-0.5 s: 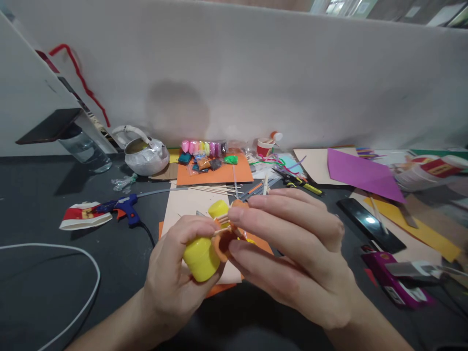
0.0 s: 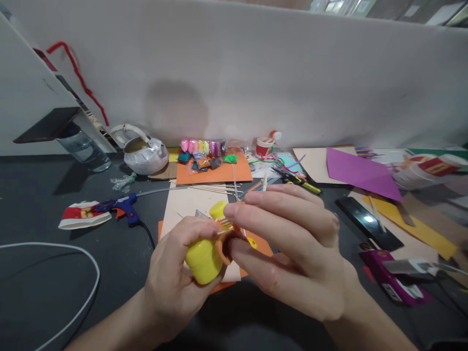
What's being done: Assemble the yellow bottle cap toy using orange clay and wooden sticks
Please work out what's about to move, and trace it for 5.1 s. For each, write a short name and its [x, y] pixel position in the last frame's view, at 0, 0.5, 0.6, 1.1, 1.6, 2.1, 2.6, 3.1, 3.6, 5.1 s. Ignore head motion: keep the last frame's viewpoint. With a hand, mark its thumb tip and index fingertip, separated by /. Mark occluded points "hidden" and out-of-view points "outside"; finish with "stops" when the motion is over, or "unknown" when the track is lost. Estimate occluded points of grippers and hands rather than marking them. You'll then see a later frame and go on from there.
yellow bottle cap and orange clay toy: [214, 242] [215, 242] [215, 241] [216, 240] [221, 231] [224, 232] [223, 230] [229, 225] [229, 229] [238, 200]
left hand: [225, 256]/[224, 234] [225, 253]/[225, 234] [224, 254]/[224, 234] [222, 248]/[217, 232] [221, 236]/[206, 214] [217, 233]/[209, 219] [216, 231]/[209, 219] [234, 241]/[218, 219] [237, 246]/[219, 222] [223, 207]/[220, 198]
right hand: [236, 243]/[234, 258] [239, 247]/[233, 257] [245, 244]/[233, 246] [265, 227]/[267, 217] [237, 236]/[231, 209] [238, 244]/[238, 199] [238, 250]/[237, 205] [252, 238]/[262, 192] [266, 227]/[263, 217] [259, 209]/[257, 197]

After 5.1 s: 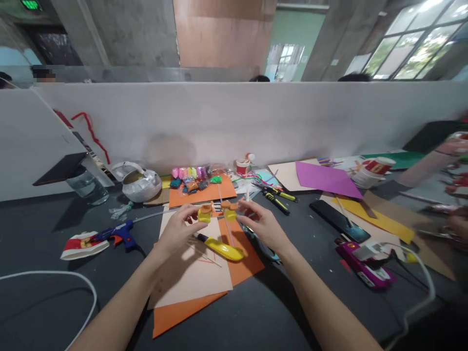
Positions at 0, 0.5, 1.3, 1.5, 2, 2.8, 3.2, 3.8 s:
yellow bottle cap and orange clay toy: [218, 211] [217, 192] [235, 179] [236, 174] [189, 189] [145, 204] stops
left hand: [207, 218]/[205, 212] [211, 195]/[208, 189] [229, 183]/[227, 179] [229, 179]/[227, 174] [180, 198]/[178, 192] [135, 201]/[133, 197] [81, 220]/[84, 213] [142, 248]/[139, 239]
right hand: [237, 217]/[236, 207] [227, 247]/[226, 238] [226, 251]/[226, 247] [226, 250]/[228, 247] [233, 242]/[228, 245] [230, 241]/[226, 243] stops

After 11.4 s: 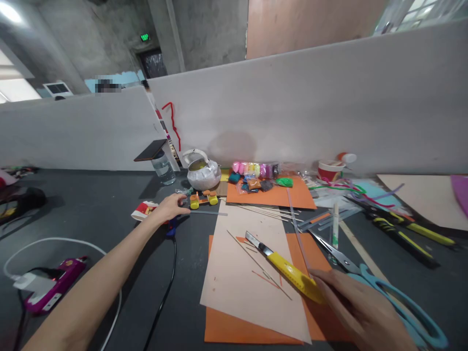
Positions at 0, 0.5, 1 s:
yellow bottle cap and orange clay toy: [203, 199] [204, 200] [260, 192]
left hand: [189, 205]/[187, 199] [196, 206]/[193, 201] [248, 201]/[241, 193]
right hand: [321, 282]/[310, 281] [325, 281]/[314, 280] [309, 291]/[310, 284]

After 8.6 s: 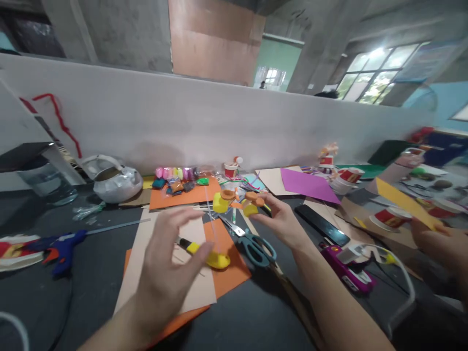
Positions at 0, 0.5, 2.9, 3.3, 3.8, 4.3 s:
yellow bottle cap and orange clay toy: [236, 202] [213, 225] [179, 222] [182, 223] stops
yellow utility knife: [205, 254] [205, 254] hidden [234, 240] stops
left hand: [206, 240]/[206, 220] [201, 245]/[198, 206] [190, 225]/[170, 210] [189, 224]/[176, 210] [193, 221]/[178, 212] [190, 223]/[179, 212]
right hand: [251, 206]/[248, 197] [227, 234]/[226, 215] unknown

